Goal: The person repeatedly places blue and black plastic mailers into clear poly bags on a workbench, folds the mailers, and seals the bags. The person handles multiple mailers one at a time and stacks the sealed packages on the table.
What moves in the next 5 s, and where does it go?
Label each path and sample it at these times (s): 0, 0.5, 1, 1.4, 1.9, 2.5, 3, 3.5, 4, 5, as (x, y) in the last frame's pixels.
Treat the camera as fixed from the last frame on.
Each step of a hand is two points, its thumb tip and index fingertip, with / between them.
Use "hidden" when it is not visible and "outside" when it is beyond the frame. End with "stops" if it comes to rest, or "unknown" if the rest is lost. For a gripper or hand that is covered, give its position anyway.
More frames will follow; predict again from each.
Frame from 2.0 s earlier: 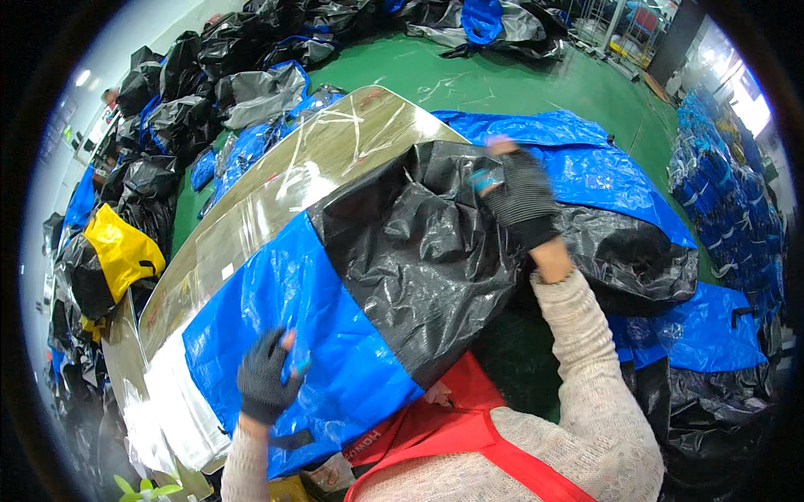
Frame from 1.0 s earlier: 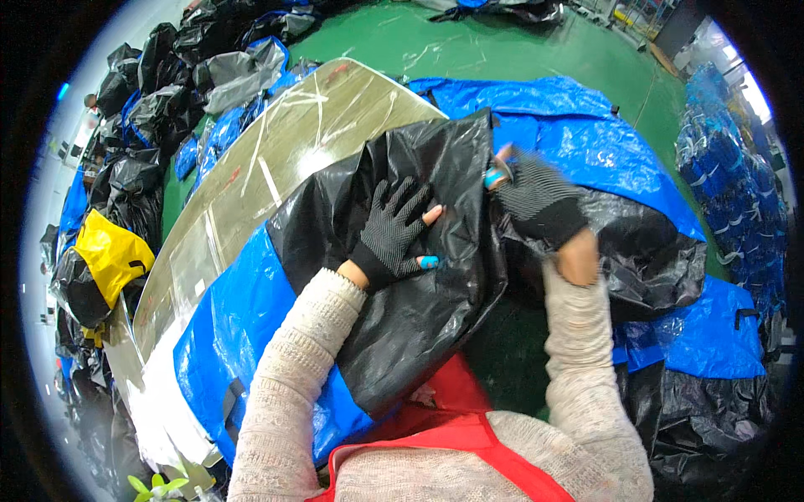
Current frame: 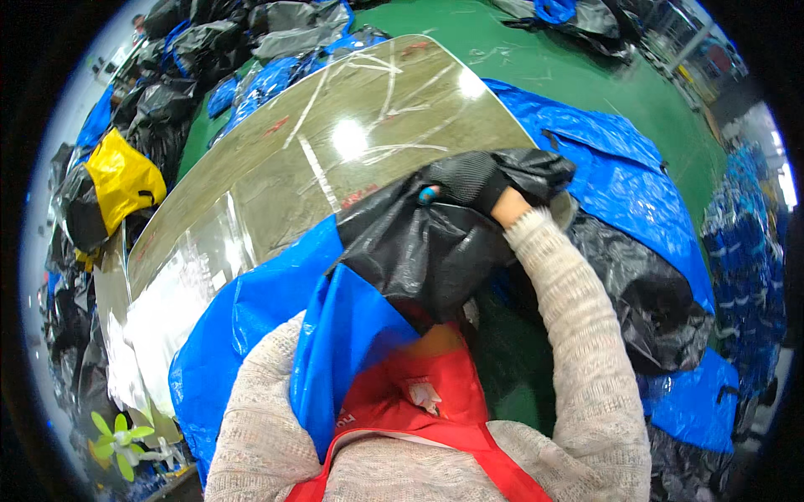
blue and black plastic mailer: (352, 270) (328, 316) (313, 295) (330, 290) (341, 280) (360, 278) (289, 319) (313, 314) (295, 320) (375, 286)
left hand: (466, 309)/(489, 278) (246, 395)/(244, 375) (192, 382)/(195, 379) (312, 306)/(298, 261) (415, 271)/(390, 209) (471, 274)/(443, 202) (397, 389)/(412, 360) (243, 315)/(220, 289) (190, 348)/(209, 338) (420, 246)/(398, 230)
right hand: (423, 192)/(424, 179) (459, 173)/(461, 161) (467, 170)/(471, 158) (449, 182)/(464, 165) (450, 225)/(448, 186) (562, 226)/(571, 213) (364, 319)/(343, 271) (308, 289)/(304, 245) (287, 292)/(283, 260) (371, 336)/(347, 324)

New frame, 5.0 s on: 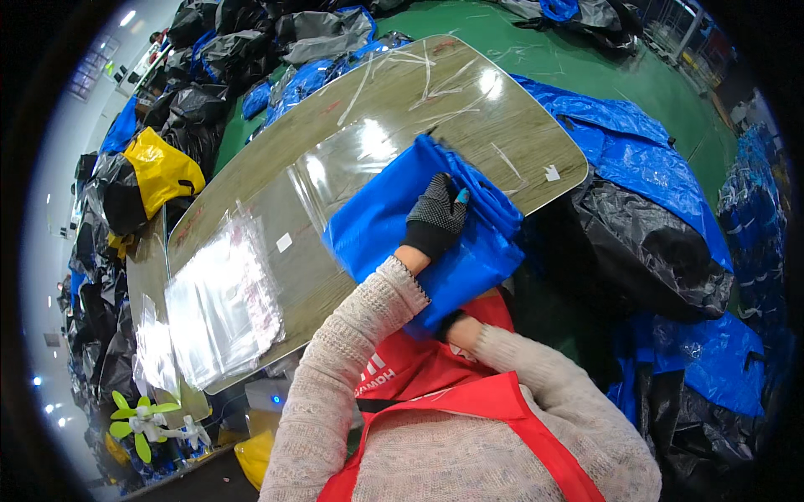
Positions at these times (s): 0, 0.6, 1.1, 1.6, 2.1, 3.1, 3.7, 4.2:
blue and black plastic mailer: (425, 232) (438, 237) (524, 139) (517, 201) (558, 160) (411, 314) (420, 314) (404, 321)
clear poly bag: (314, 220) (314, 220) (314, 220) (341, 232) (339, 240) (324, 234) (351, 198) (360, 203)
left hand: (464, 192)/(443, 183) (432, 194)/(427, 162) (444, 201)/(444, 177) (407, 269)/(403, 230) (395, 260)/(384, 243) (358, 283)/(357, 272) (382, 291)/(373, 261) (327, 267)/(336, 264)
right hand: (421, 281)/(397, 274) (482, 257)/(471, 212) (565, 206)/(569, 181) (571, 229)/(571, 210) (603, 159)/(608, 155) (445, 209)/(439, 205) (480, 232)/(475, 232) (454, 235)/(472, 236)

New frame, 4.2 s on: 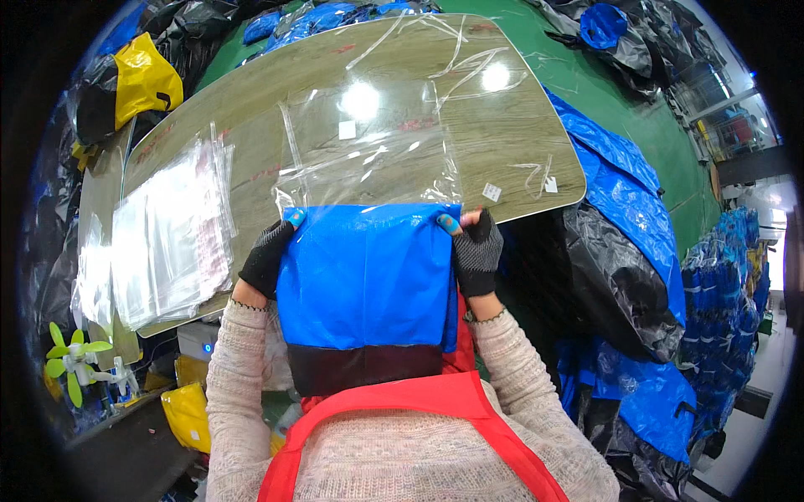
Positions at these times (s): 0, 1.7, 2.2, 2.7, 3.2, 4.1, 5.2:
blue and black plastic mailer: (367, 295) (385, 302) (377, 310) (387, 305) (386, 293) (388, 301) (379, 318)
clear poly bag: (367, 157) (371, 232) (366, 242) (354, 243) (346, 250) (367, 266) (362, 293)
left hand: (295, 218)/(304, 216) (306, 295)/(304, 287) (327, 349)/(314, 318) (326, 321)/(321, 303) (320, 336)/(317, 324) (302, 319)/(314, 300) (299, 305)/(308, 283)
right hand: (442, 217)/(460, 222) (456, 286)/(450, 293) (437, 357)/(438, 320) (451, 250)/(439, 253) (457, 247)/(447, 246) (436, 344)/(435, 320) (430, 284)/(429, 263)

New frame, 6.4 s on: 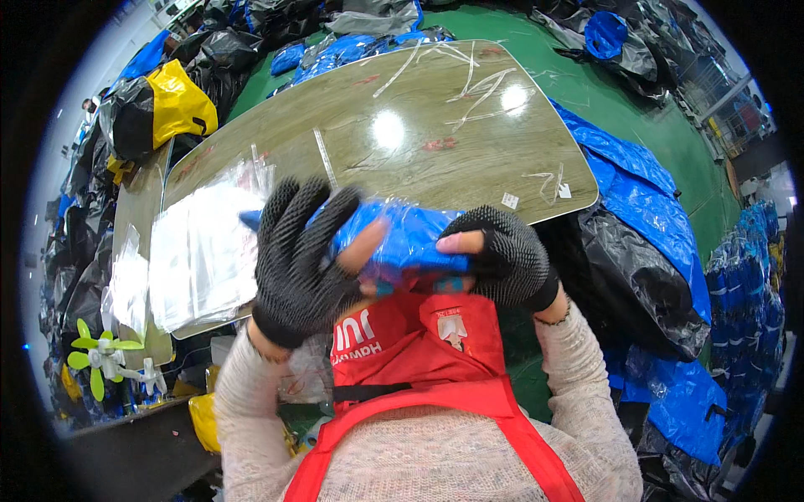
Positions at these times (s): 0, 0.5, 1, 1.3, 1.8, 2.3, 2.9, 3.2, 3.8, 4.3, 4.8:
blue and black plastic mailer: (402, 241) (361, 201) (418, 120) (439, 119) (422, 136) (407, 295) (397, 308) (389, 307) (393, 310) (398, 303) (391, 306)
clear poly bag: (396, 228) (316, 187) (396, 99) (415, 93) (384, 110) (407, 319) (398, 327) (390, 321) (393, 315) (397, 295) (389, 286)
left hand: (377, 284)/(382, 239) (404, 239)/(408, 192) (449, 252)/(420, 206) (443, 255)/(419, 195) (406, 264)/(361, 221) (403, 267)/(367, 190) (340, 253)/(335, 251) (345, 251)/(342, 209) (319, 245)/(331, 243) (306, 215)/(315, 214) (300, 206)/(305, 206)
right hand: (454, 287)/(458, 229) (448, 242)/(459, 212) (528, 190)/(493, 157) (516, 204)/(477, 179) (510, 162)/(472, 150) (441, 236)/(437, 186) (429, 265)/(416, 213) (417, 261)/(402, 220) (450, 238)/(442, 226) (481, 181)/(470, 190) (452, 197)/(450, 189)

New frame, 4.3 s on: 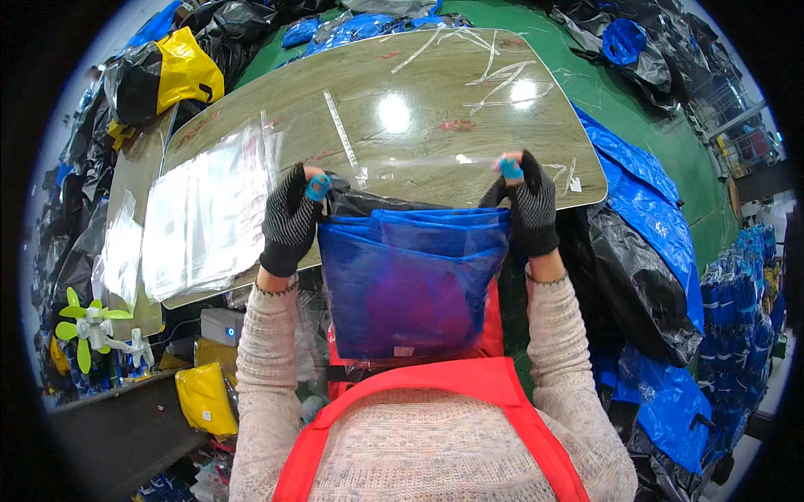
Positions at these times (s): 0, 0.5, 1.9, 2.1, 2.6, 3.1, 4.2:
blue and black plastic mailer: (408, 279) (399, 281) (421, 263) (426, 255) (419, 250) (420, 250) (430, 269)
clear poly bag: (408, 270) (398, 261) (420, 247) (424, 236) (416, 224) (418, 228) (430, 261)
left hand: (320, 179)/(328, 181) (313, 171)/(317, 172) (335, 156)/(350, 159) (345, 144)/(361, 146) (346, 127)/(363, 129) (357, 137)/(369, 131) (381, 199)/(392, 174)
right hand: (502, 162)/(490, 170) (470, 177)/(468, 169) (479, 153)/(476, 153) (491, 132)/(489, 132) (367, 127)/(360, 123) (374, 135)/(371, 126) (462, 219)/(452, 189)

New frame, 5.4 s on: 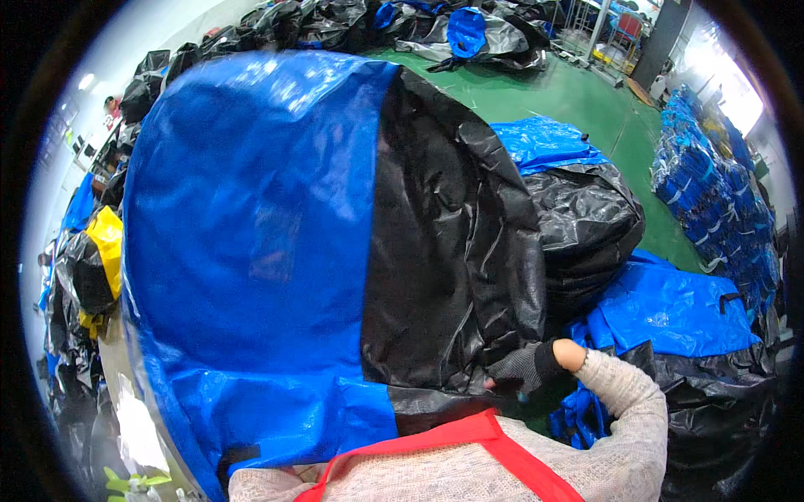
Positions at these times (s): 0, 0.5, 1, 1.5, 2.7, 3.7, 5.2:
blue and black plastic mailer: (339, 245) (345, 294) (341, 281) (316, 319) (316, 296) (309, 300) (332, 353)
left hand: (206, 254)/(228, 243) (268, 444)/(242, 431) (230, 406)/(212, 395) (187, 459)/(174, 451) (194, 378)/(185, 372) (382, 273)/(365, 237) (305, 416)/(281, 385)
right hand: (520, 401)/(491, 395) (473, 171)/(484, 163) (490, 164)/(496, 155) (500, 139)/(502, 134) (427, 137)/(436, 121) (357, 156)/(351, 123) (470, 339)/(452, 331)

